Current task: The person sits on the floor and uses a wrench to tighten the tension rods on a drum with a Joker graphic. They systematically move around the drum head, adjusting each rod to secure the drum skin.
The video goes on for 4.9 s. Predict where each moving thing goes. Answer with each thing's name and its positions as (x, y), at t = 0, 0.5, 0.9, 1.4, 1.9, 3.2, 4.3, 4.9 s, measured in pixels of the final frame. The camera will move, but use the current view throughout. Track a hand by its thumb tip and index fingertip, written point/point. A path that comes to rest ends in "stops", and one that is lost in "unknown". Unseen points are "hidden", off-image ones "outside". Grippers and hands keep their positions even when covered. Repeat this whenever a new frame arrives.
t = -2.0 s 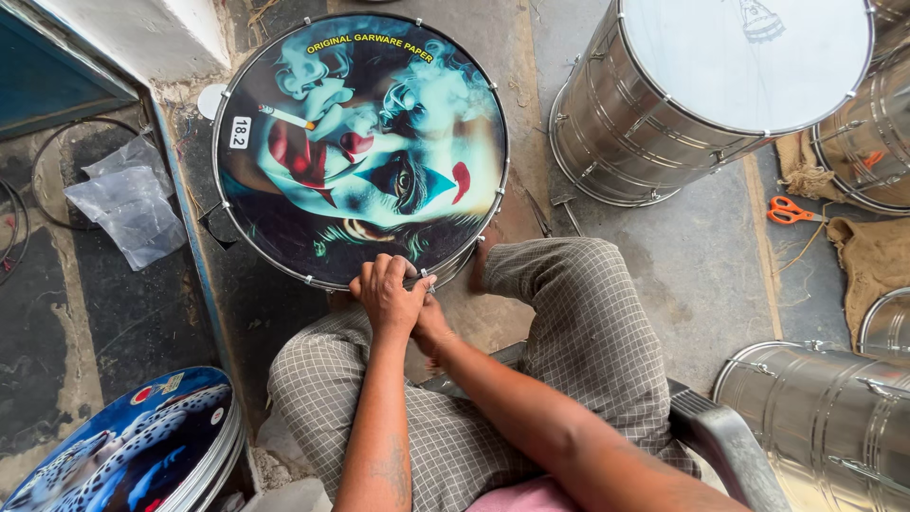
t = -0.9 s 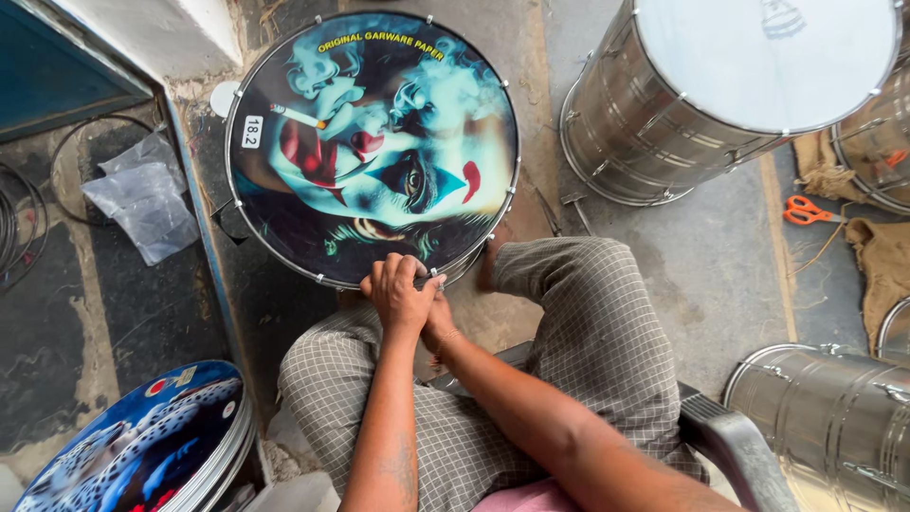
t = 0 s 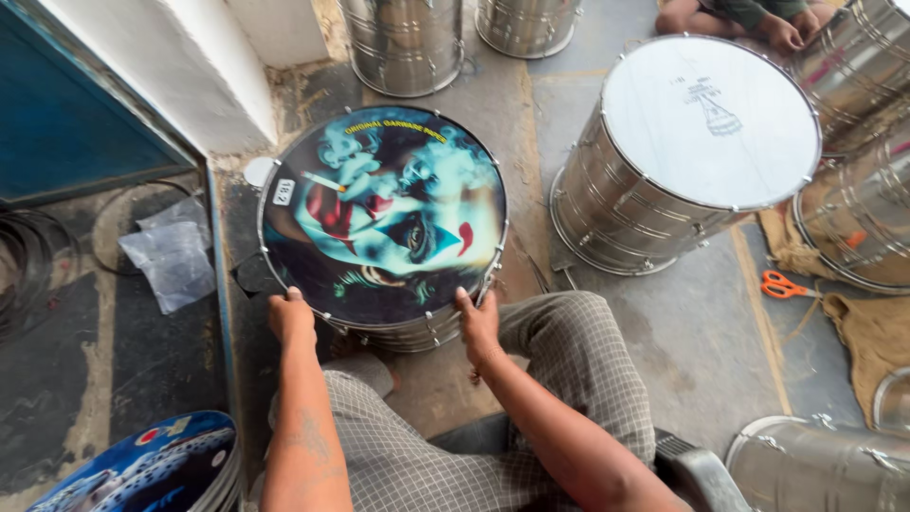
steel drum with Joker graphic: (382, 220) (390, 224) (387, 219) (392, 212) stops
small steel wrench: (479, 294) (527, 226) (449, 365) (456, 354) (462, 345) hidden hidden hidden
left hand: (292, 288)/(288, 298) (390, 324)/(387, 336) (435, 327)/(418, 321) (440, 325)/(421, 319) (440, 327)/(422, 322) (438, 322)/(421, 316) stops
right hand: (460, 290)/(467, 292) (512, 233)/(527, 234) (445, 378)/(443, 375) (408, 351)/(410, 348) (459, 361)/(460, 367) (410, 347)/(410, 343) (470, 337)/(474, 339) (411, 341)/(409, 342)

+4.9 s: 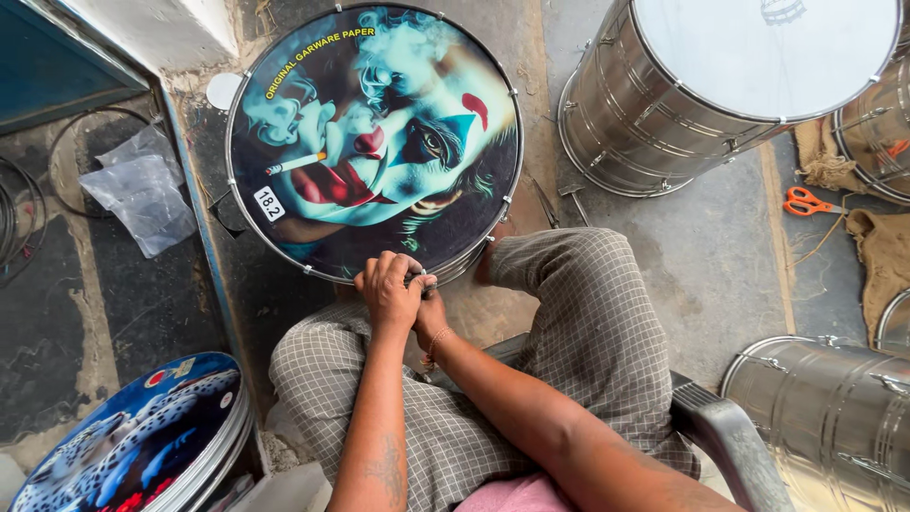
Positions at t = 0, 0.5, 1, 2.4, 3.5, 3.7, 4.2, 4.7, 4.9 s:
right hand: (409, 289)/(406, 290) (443, 326)/(441, 323) (437, 305)/(440, 300) (455, 284)/(461, 284) (455, 313)/(455, 311) (421, 310)/(417, 309) (435, 304)/(434, 302) (439, 315)/(436, 319) (413, 293)/(411, 293)

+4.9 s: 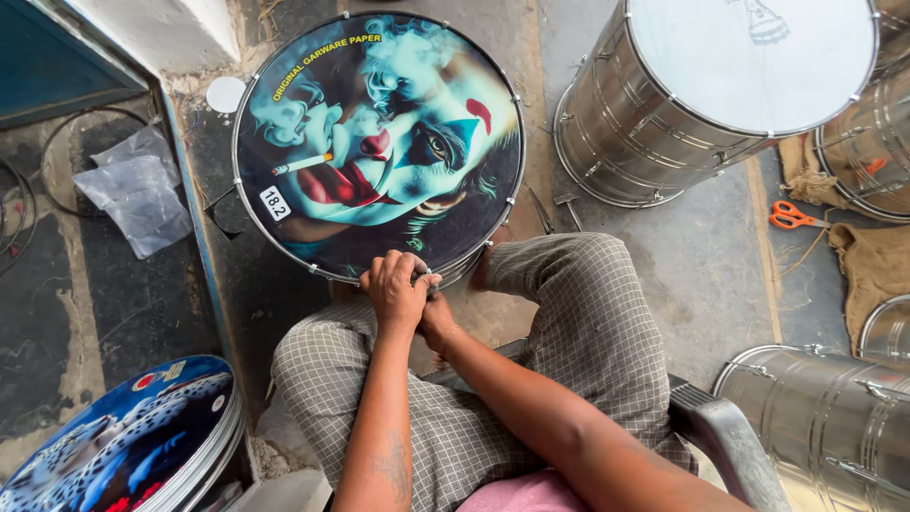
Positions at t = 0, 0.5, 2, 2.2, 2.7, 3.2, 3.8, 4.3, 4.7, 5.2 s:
small steel wrench: hidden hidden (431, 306) (431, 305) (432, 305) (432, 305) (440, 298) (472, 298) (510, 246) (523, 202)
left hand: (440, 275)/(421, 270) (442, 278)/(423, 275) (439, 275)/(420, 273) (439, 276)/(418, 274) (442, 279)/(423, 277) (441, 277)/(421, 275) (443, 278)/(424, 276) (439, 269)/(392, 235) (320, 224)/(249, 220) (304, 248)/(307, 263)
right hand: (411, 295)/(409, 295) (466, 291)/(468, 293) (422, 319)/(417, 320) (402, 297)/(406, 293) (447, 296)/(461, 302) (419, 318)/(418, 314) (438, 301)/(435, 307) (476, 304)/(480, 303) (497, 254)/(500, 263) (497, 212)/(513, 213)

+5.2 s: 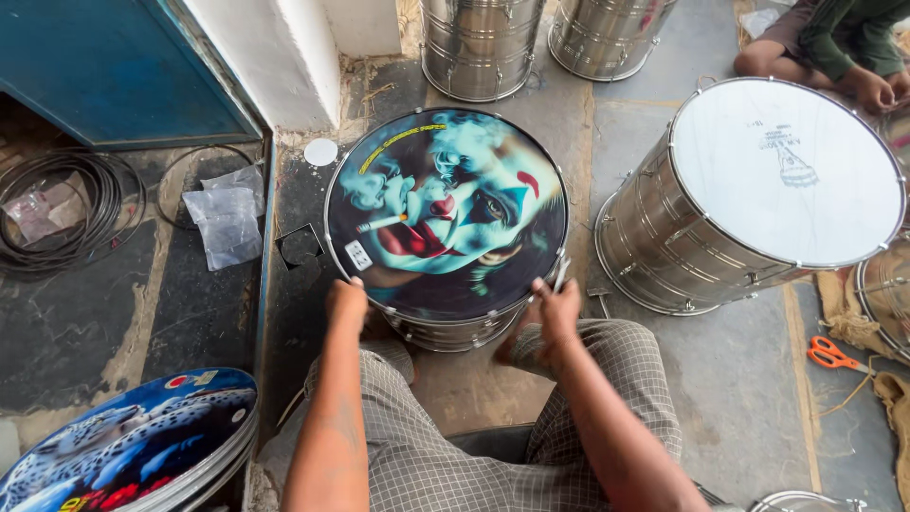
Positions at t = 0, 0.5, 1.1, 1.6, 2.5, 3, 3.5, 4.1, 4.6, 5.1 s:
steel drum with Joker graphic: (446, 220) (457, 219) (448, 217) (447, 212) (446, 205) stops
small steel wrench: (560, 274) (546, 276) (445, 362) (450, 364) (460, 369) (458, 360) (457, 351) (457, 345) (457, 340) (460, 357)
left hand: (359, 278)/(357, 292) (435, 312)/(419, 311) (460, 335)/(444, 322) (470, 332)/(453, 320) (472, 326)/(454, 317) stops
right hand: (535, 279)/(549, 283) (544, 289)/(542, 291) (433, 373)/(432, 369) (433, 349)/(430, 349) (453, 380)/(453, 375) (458, 349)/(456, 355) (440, 359)/(435, 359) (488, 351)/(490, 349) (437, 338)/(435, 338) (458, 365)/(458, 368)

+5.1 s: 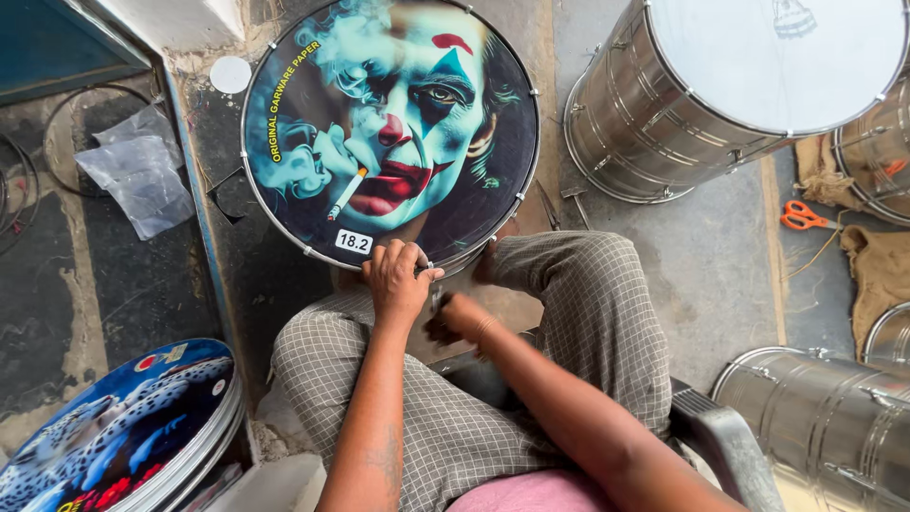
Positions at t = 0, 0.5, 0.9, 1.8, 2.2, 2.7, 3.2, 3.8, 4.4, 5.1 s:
steel drum with Joker graphic: (390, 135) (391, 135) (392, 135) (395, 152) (402, 145) (388, 154) (382, 150) (389, 132) (372, 126) (414, 117)
small steel wrench: (437, 299) (438, 301) (439, 303) (497, 240) (544, 160) (464, 300) (470, 285) (540, 117) (363, 216) (232, 92)
left hand: (442, 272)/(421, 266) (442, 274)/(421, 268) (443, 271)/(422, 264) (268, 208)/(266, 218) (351, 253)/(355, 265) (444, 284)/(417, 268) (445, 276)/(413, 254) (420, 225)/(387, 194) (347, 219)/(371, 201) (254, 82)/(235, 95)
right hand: (435, 308)/(436, 310) (465, 285)/(470, 282) (442, 312)/(441, 315) (478, 239)/(483, 244) (526, 162)/(540, 167) (467, 312)/(463, 304) (472, 290)/(472, 284) (534, 129)/(547, 131) (381, 227)/(379, 202) (638, 192)/(657, 188)

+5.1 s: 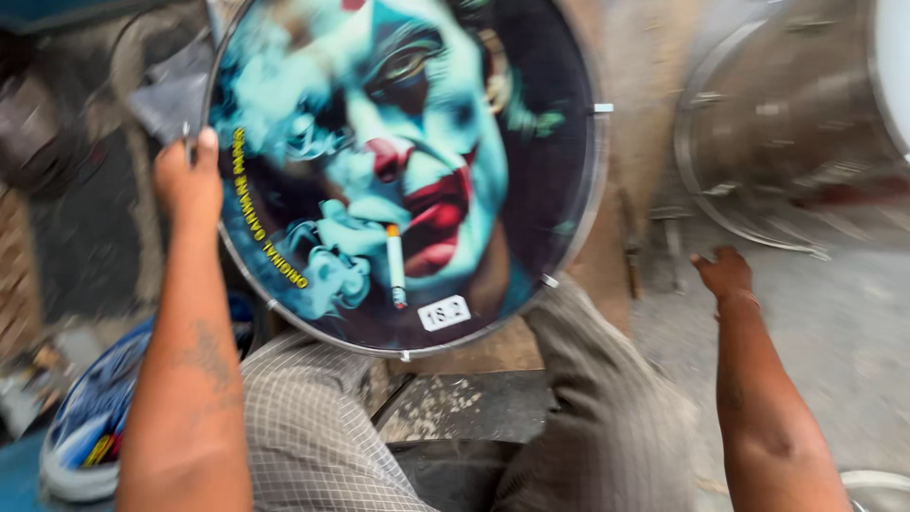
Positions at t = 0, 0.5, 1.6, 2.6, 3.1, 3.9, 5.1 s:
steel drum with Joker graphic: (405, 156) (375, 195) (364, 190) (355, 181) (353, 182) (355, 181) (365, 180)
small steel wrench: (188, 142) (111, 206) (245, 260) (200, 242) (199, 244) (202, 242) (217, 232)
small metal hammer: (674, 245) (615, 251) (566, 202) (548, 248) (556, 264) (503, 329) (546, 265)
left hand: (210, 132)/(196, 143) (130, 190)/(133, 199) (255, 267)/(254, 278) (224, 243)/(219, 247) (218, 248)/(216, 251) (221, 243)/(217, 247) (223, 235)/(224, 247)
right hand: (687, 248)/(715, 242) (606, 236)/(611, 238) (536, 209)/(553, 215) (566, 244)/(553, 248) (554, 259)/(541, 263) (509, 322)/(501, 330) (553, 262)/(545, 263)

